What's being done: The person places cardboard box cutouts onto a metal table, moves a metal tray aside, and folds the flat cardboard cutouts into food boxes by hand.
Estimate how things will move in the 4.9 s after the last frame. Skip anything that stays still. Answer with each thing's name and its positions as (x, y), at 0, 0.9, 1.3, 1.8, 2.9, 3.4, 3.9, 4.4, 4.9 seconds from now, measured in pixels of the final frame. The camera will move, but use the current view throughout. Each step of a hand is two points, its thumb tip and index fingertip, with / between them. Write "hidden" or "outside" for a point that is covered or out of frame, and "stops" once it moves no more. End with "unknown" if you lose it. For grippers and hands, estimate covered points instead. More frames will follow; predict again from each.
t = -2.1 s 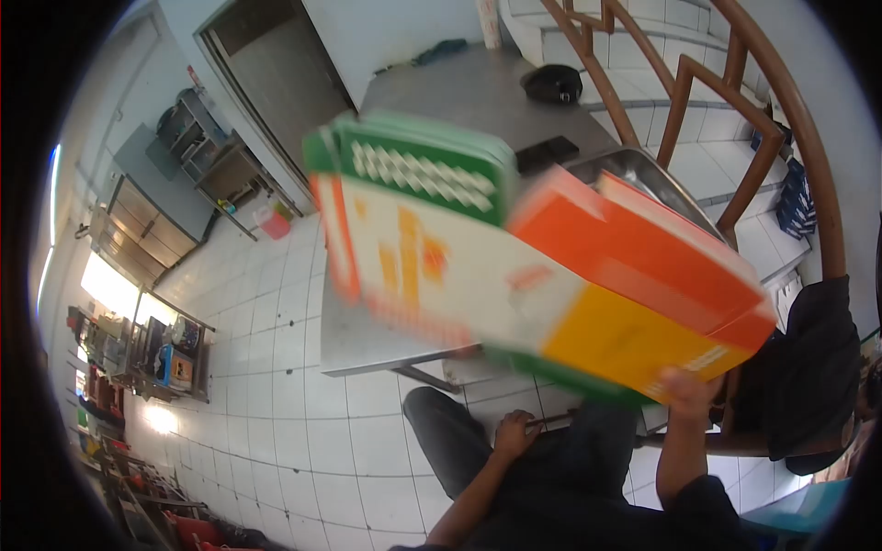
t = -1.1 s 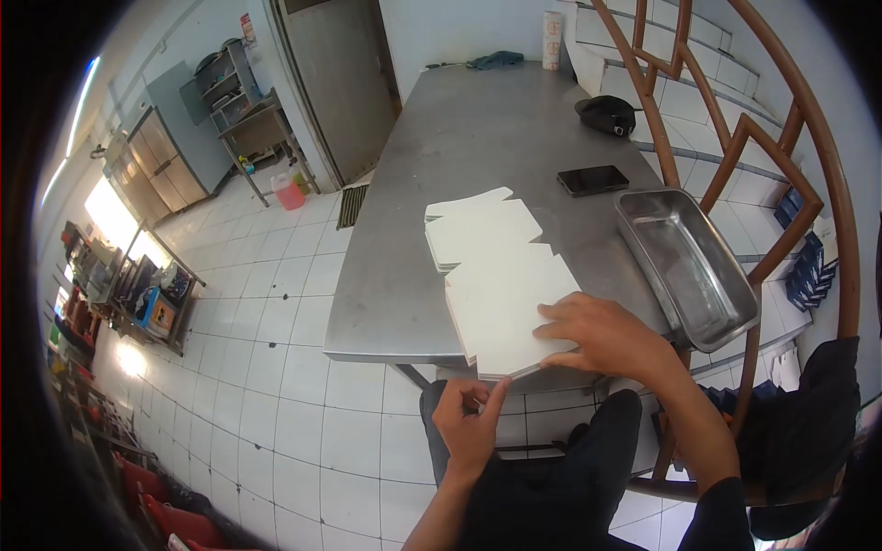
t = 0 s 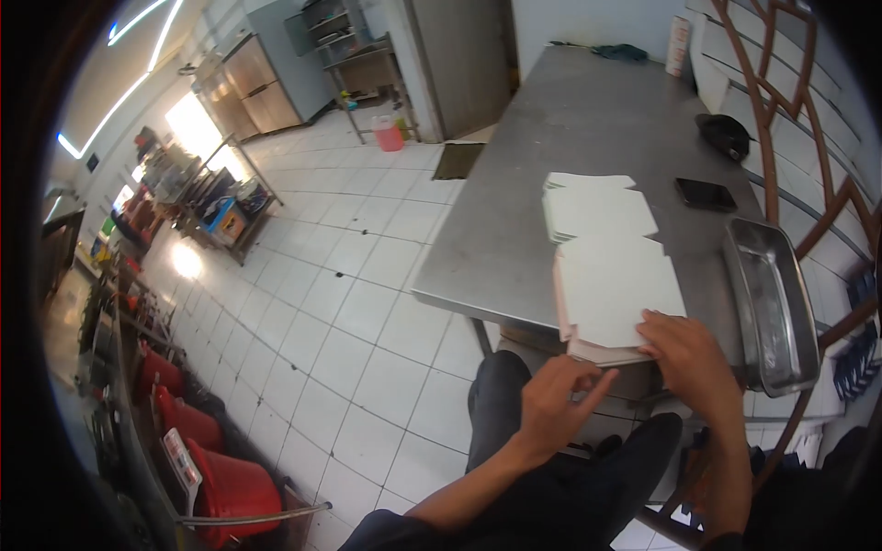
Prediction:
large stack of flat cardboard box cutouts: (606, 264) (598, 243) (517, 229) stops
small stack of flat cardboard box cutouts: hidden (648, 429) (609, 438) (623, 446) (646, 512) (656, 511) (661, 463) (651, 452) (663, 470)
left hand: (609, 376)/(595, 375) (597, 330)/(621, 303) (499, 312)/(518, 293) (555, 436)/(559, 424) (600, 469)/(613, 466) (636, 474)/(642, 469) (650, 437)/(646, 434) (655, 410)/(645, 413) (670, 456)/(666, 431)
right hand: (648, 349)/(650, 330) (749, 462)/(733, 459) (715, 451)/(703, 437) (693, 463)/(694, 460) (689, 524)/(692, 498) (691, 515)/(687, 491) (688, 476)/(691, 466) (675, 465)/(676, 456) (688, 476)/(676, 473)

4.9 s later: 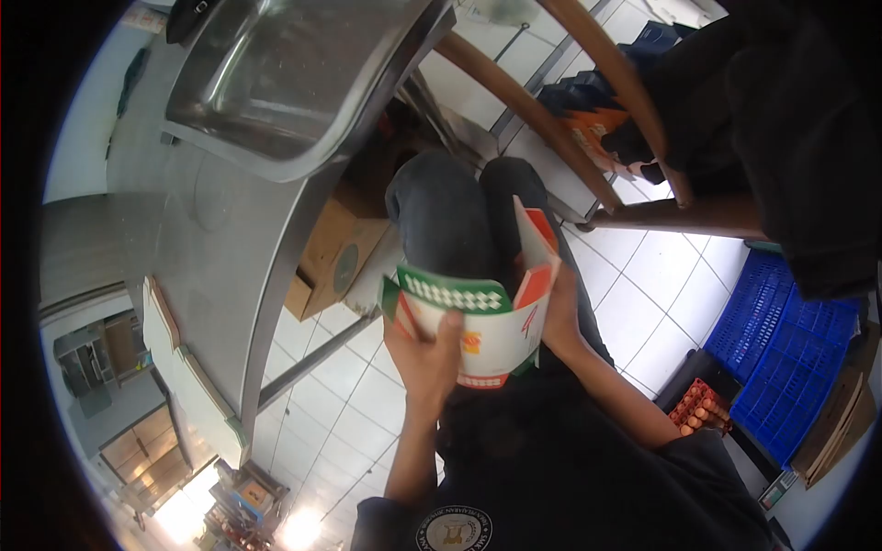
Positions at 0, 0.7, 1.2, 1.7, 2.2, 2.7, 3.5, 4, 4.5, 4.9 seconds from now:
small stack of flat cardboard box cutouts: (482, 306) (440, 287) (502, 280) (451, 258) (440, 249) (460, 218) (435, 227) (447, 236) (443, 235) (467, 256)
left hand: (454, 303)/(421, 282) (435, 288)/(402, 274) (348, 295)/(343, 270) (421, 304)/(409, 284) (427, 326)/(416, 323) (477, 320)/(448, 275) (484, 323)/(427, 277) (437, 344)/(429, 355) (456, 355)/(447, 353) (415, 248)/(379, 227)
right hand: (531, 255)/(519, 261) (458, 276)/(460, 265) (630, 350)/(654, 331) (508, 361)/(514, 290) (512, 313)/(514, 294) (516, 308)/(525, 301) (489, 284)/(501, 268) (507, 327)/(522, 325) (518, 325)/(523, 316) (561, 245)/(567, 226)

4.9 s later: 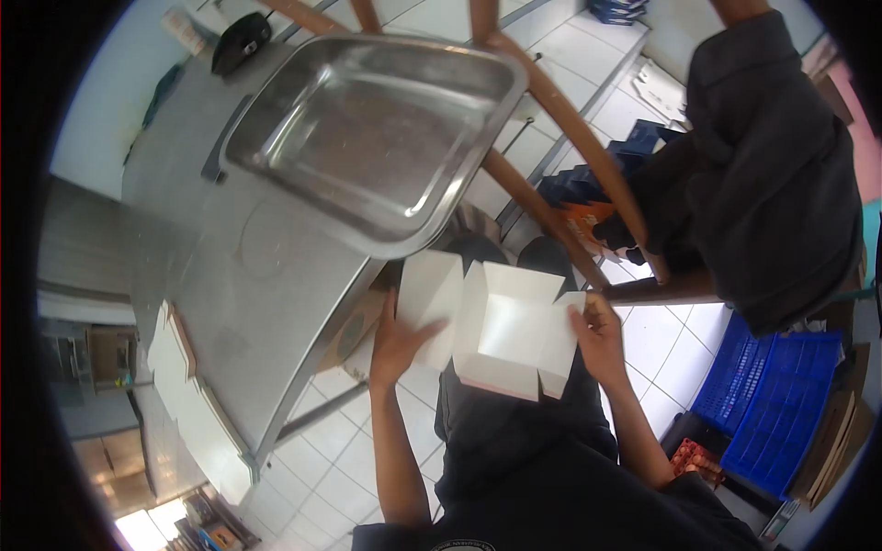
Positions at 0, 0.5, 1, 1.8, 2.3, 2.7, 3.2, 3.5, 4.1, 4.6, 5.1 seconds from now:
small stack of flat cardboard box cutouts: (482, 326) (456, 368) (461, 384) (470, 377) (473, 389) (472, 343) (497, 344) (486, 351) (473, 317) (481, 481) (242, 336)
left hand: (436, 317)/(403, 296) (410, 391)/(401, 376) (418, 405)/(418, 385) (462, 380)/(451, 370) (445, 414)/(452, 390) (448, 397)/(445, 388) (494, 409)/(479, 409) (496, 390)/(481, 384) (426, 327)/(419, 327) (388, 526)/(397, 484) (331, 437)/(279, 416)
right hand: (561, 318)/(565, 303) (527, 347)/(527, 333) (520, 350)/(518, 336) (506, 395)/(507, 372) (507, 353)/(499, 352) (557, 319)/(562, 303) (527, 335)/(552, 303) (521, 354)/(520, 335) (528, 290)/(532, 293) (624, 387)/(599, 367) (336, 368)/(341, 348)

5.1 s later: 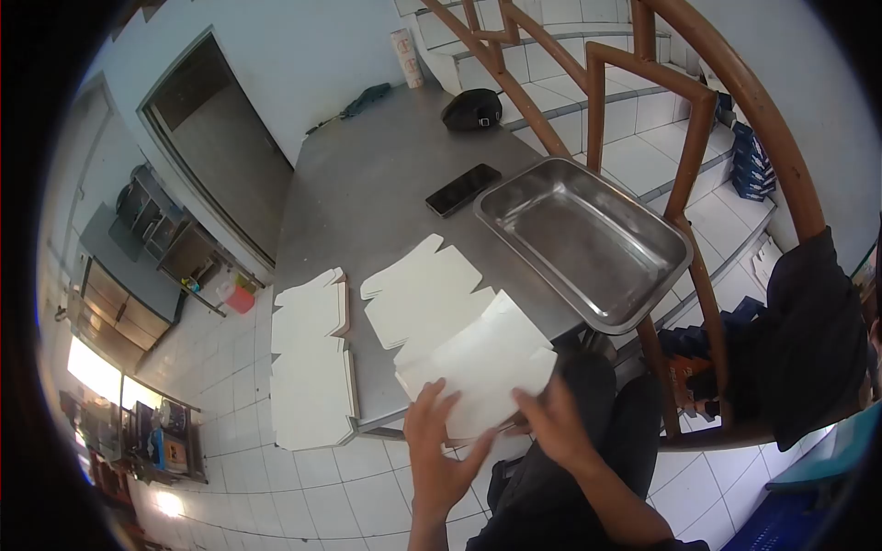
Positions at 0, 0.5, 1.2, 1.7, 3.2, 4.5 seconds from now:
small stack of flat cardboard box cutouts: (455, 335) (433, 326) (420, 308) (412, 295) (386, 282) (431, 289)
rectangular metal tray: (583, 242) (583, 242) (583, 242) (563, 226) (377, 150) (390, 92)
left hand: (486, 433)/(457, 401) (483, 418)/(455, 388) (455, 393)/(429, 370) (444, 383)/(424, 356) (427, 390)/(412, 363) (442, 391)/(432, 356)
right hand: (516, 389)/(514, 381) (501, 318)/(507, 313) (614, 304)/(636, 280) (634, 250)/(619, 249) (374, 178)/(359, 165) (468, 387)/(462, 359)

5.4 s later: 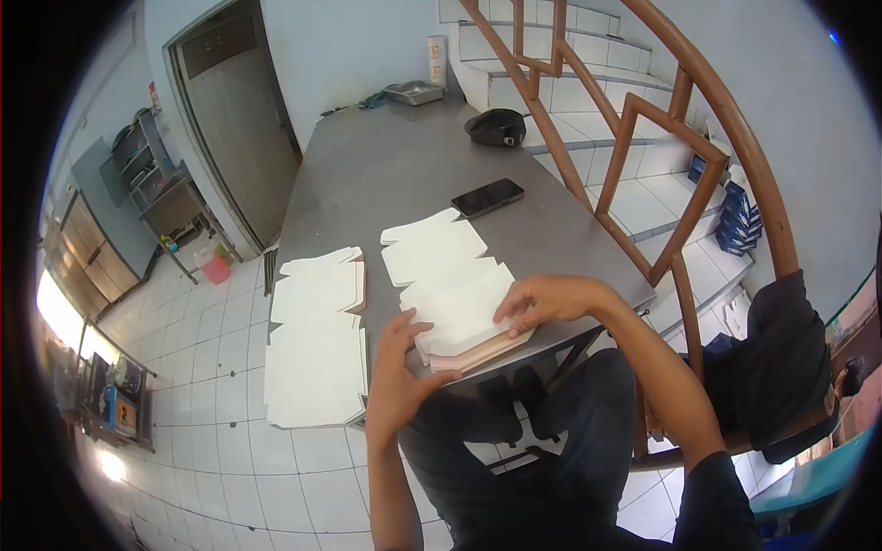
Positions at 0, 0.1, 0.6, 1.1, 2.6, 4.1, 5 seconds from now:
small stack of flat cardboard box cutouts: (452, 289) (450, 288) (444, 247) stops
single printed cardboard food box cutout: hidden (454, 281) (453, 300) (465, 268) (508, 278) (514, 281) (490, 273)
left hand: (457, 376)/(427, 328) (459, 376)/(420, 317) (428, 352)/(425, 336) (476, 342)/(432, 308) (519, 347)/(512, 344) (478, 322)/(460, 313) (511, 371)/(507, 361)
right hand: (512, 337)/(501, 325) (509, 317)/(501, 311) (524, 366)/(518, 344) (512, 352)/(521, 312) (551, 320)/(547, 322) (584, 328)/(588, 318) (528, 360)/(528, 353)

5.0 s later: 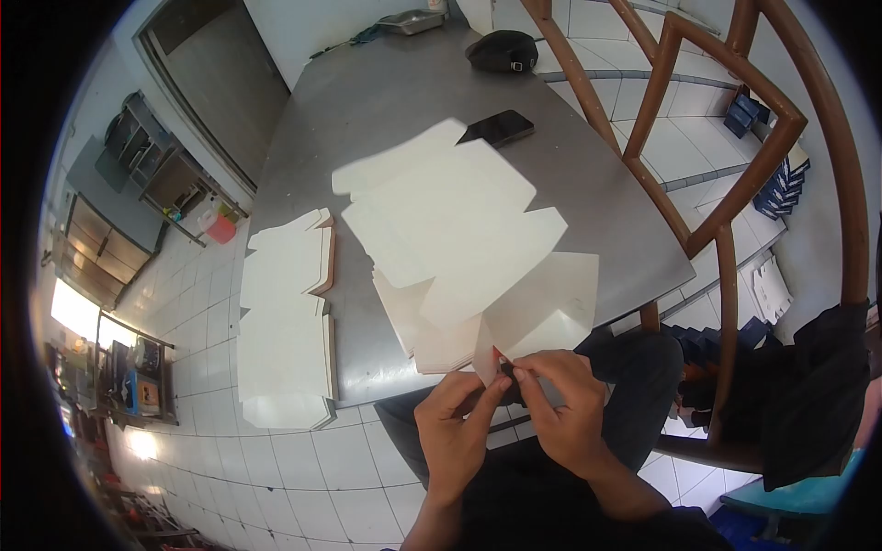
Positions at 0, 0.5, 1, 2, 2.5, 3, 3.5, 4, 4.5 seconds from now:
single printed cardboard food box cutout: (475, 248) (485, 260) (484, 273) (516, 262) (516, 304) (493, 310) (495, 313) (489, 282) (520, 443)
left hand: (499, 383)/(496, 367) (500, 381)/(494, 372) (504, 390)/(490, 373) (508, 378)/(492, 375) (488, 411)/(479, 393) (471, 399)/(432, 326) (484, 348)/(479, 331) (436, 345)/(434, 327) (486, 369)/(473, 373)
right hand: (522, 375)/(522, 367) (523, 382)/(523, 375) (519, 393)/(496, 363) (522, 372)/(522, 368) (567, 335)/(589, 289) (544, 352)/(536, 305) (549, 367)/(559, 330) (563, 381)/(564, 349) (558, 368)/(551, 313)

